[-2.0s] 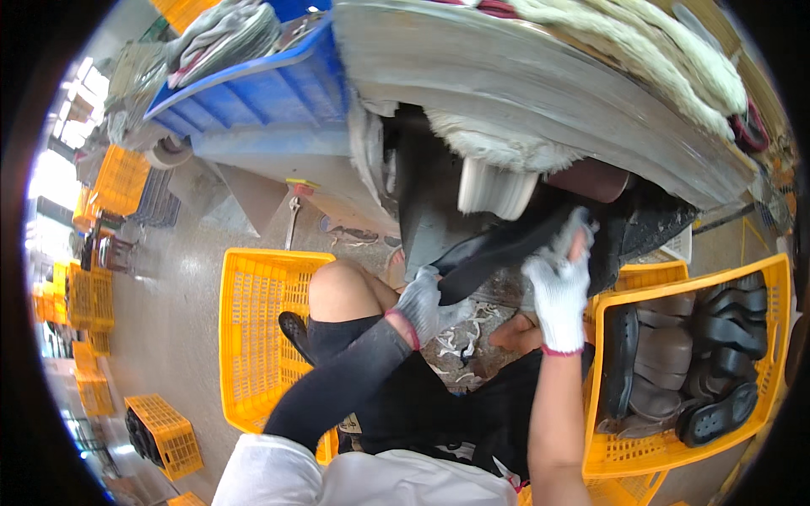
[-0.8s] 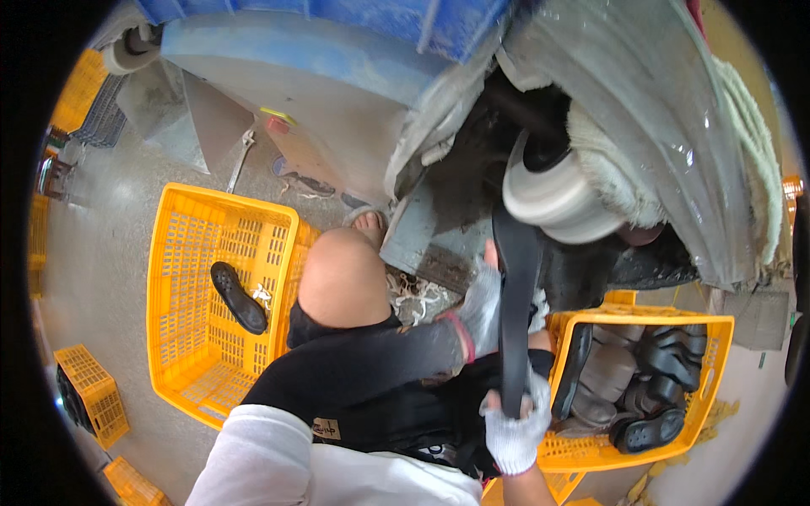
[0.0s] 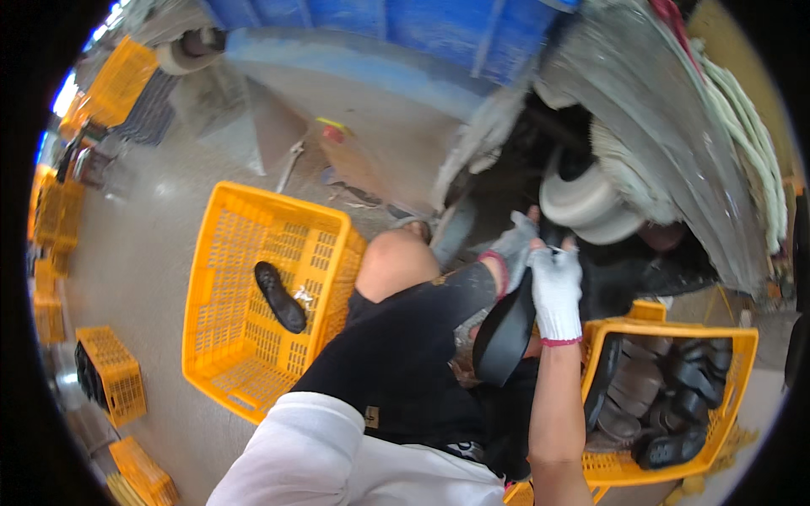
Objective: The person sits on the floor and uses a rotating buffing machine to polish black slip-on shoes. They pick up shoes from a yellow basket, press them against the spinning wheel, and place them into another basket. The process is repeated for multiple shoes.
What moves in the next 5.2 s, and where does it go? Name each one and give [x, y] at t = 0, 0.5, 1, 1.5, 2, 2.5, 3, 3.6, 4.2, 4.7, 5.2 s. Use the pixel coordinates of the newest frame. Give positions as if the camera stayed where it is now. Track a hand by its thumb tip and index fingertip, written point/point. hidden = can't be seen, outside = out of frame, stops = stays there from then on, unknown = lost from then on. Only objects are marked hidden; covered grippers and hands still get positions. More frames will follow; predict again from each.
black shoe sole: [513, 323] [556, 265] [542, 292] [535, 323] [562, 263] [551, 307] [553, 336] [273, 356] stops
black shoe sole: [601, 377] [601, 377] [601, 377] [601, 377] [601, 377] [601, 377] [601, 377] [603, 366] [609, 384] [596, 255] [573, 286]
left hand: [533, 220]/[540, 216] [526, 191]/[559, 219] [520, 223]/[546, 233] [520, 232]/[556, 258] [546, 203]/[586, 232] [526, 243]/[568, 252] [534, 273]/[559, 290] [218, 248]/[216, 227] [542, 342]/[551, 331] [534, 235]/[539, 206] [582, 254]/[560, 220]
right hand: [533, 245]/[547, 231] [537, 310]/[560, 281] [544, 265]/[553, 256] [501, 395]/[525, 358] [528, 306]/[557, 282] [523, 375]/[547, 351] [518, 424]/[545, 396] [586, 380]/[616, 367] [645, 406]/[667, 390] [618, 290]/[644, 273] [599, 277]/[621, 255]

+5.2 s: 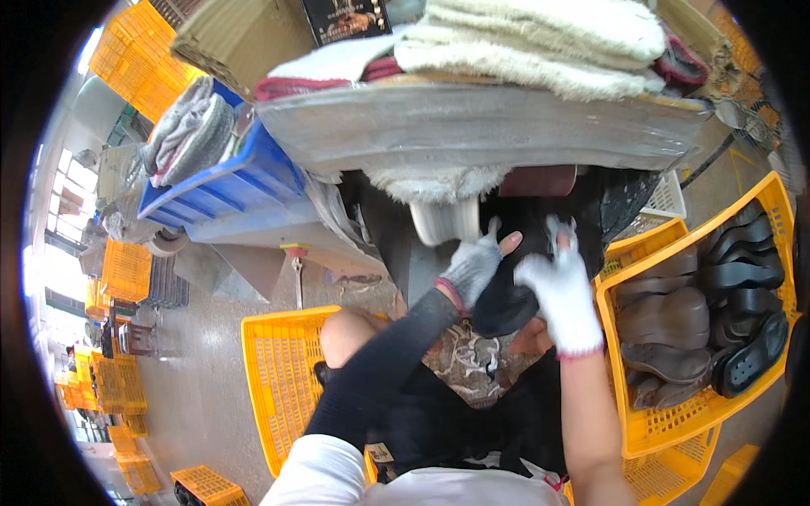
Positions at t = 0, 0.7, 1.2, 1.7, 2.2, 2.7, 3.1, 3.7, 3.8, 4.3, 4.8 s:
black shoe sole: [513, 278] [489, 258] [519, 323] [511, 278] [524, 270] [507, 288] [512, 259] [482, 331] [311, 296] hidden hidden
black shoe sole: [753, 355] [753, 355] [753, 355] [753, 355] [753, 355] [753, 355] [753, 355] [753, 355] [753, 355] [759, 360] [748, 406]
left hand: [518, 240]/[492, 221] [418, 294]/[436, 289] [437, 245]/[480, 249] [453, 247]/[499, 254] [494, 268]/[478, 237] [452, 220]/[484, 217] [442, 225]/[481, 224] [390, 305]/[419, 297] [323, 316]/[339, 304] [445, 375]/[437, 305] [641, 372]/[650, 345]
right hand: [522, 259]/[548, 221] [539, 224]/[547, 213] [546, 395]/[551, 354] [496, 325]/[512, 325] [492, 330]/[498, 316] [461, 306]/[478, 268] [470, 304]/[474, 278] [475, 374]/[484, 331] [531, 373]/[547, 333] [714, 381]/[722, 371] [730, 470]/[743, 456]

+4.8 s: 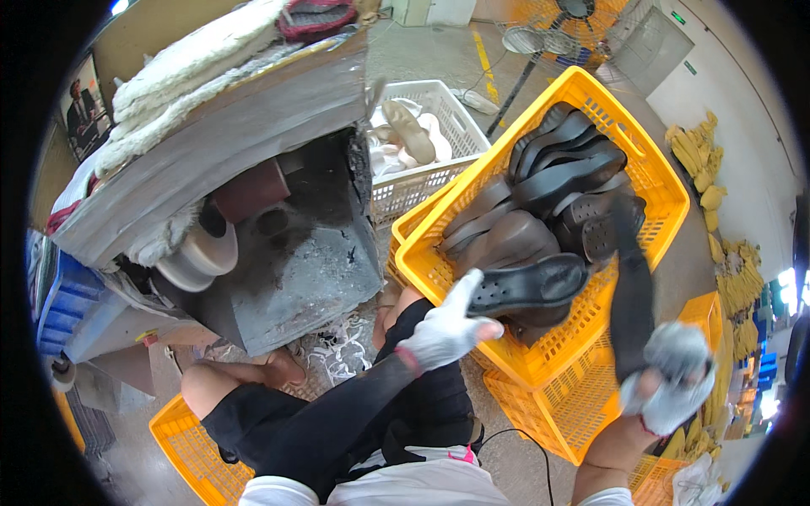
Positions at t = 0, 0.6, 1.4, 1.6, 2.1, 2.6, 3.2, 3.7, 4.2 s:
black shoe sole: [632, 291] [308, 294] [303, 251] [296, 238] [272, 288] [238, 286] [278, 344] [291, 330] [303, 343]
black shoe sole: [525, 286] [506, 290] stops
left hand: [474, 316]/[475, 286] [269, 252]/[277, 240] [286, 229]/[282, 236] [270, 238]/[287, 238] [255, 340]/[273, 337] [237, 266]/[253, 255] [260, 300]/[285, 282] [302, 306]/[277, 287] [249, 274]/[274, 258]
right hand: [652, 363]/[663, 339] [328, 362]/[384, 279] [302, 287]/[315, 238] [304, 261]/[307, 233] [293, 263]/[296, 216] [243, 308]/[253, 292] [357, 424]/[361, 388] [348, 401]/[351, 374] [254, 299]/[258, 269]

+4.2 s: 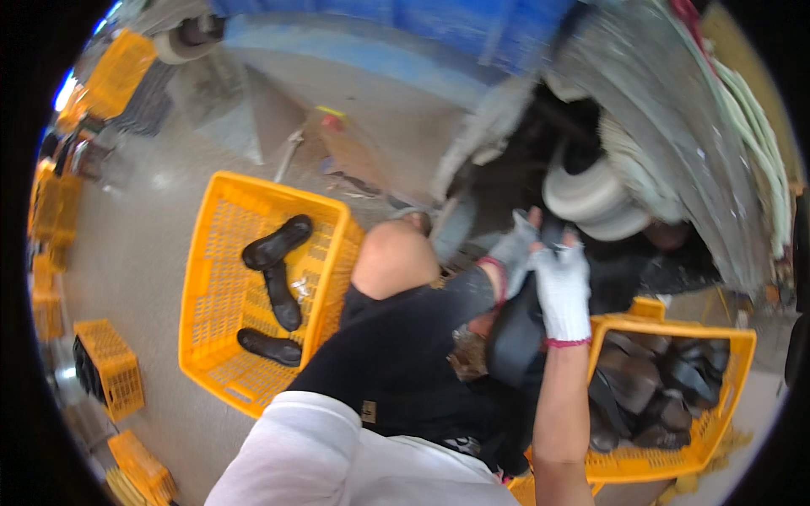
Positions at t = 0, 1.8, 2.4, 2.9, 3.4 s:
black shoe sole: [521, 316] [558, 260] [262, 282] hidden hidden
black shoe sole: [609, 405] [609, 405] [609, 401] [550, 423] [600, 283]
left hand: [524, 211]/[541, 219] [536, 210]/[535, 210] [201, 226]/[191, 205] [534, 318]/[544, 316] [563, 224]/[566, 212]
right hand: [540, 251]/[557, 231] [526, 287]/[544, 275] [605, 386]/[613, 375] [651, 442]/[631, 392] [622, 333]/[668, 316]

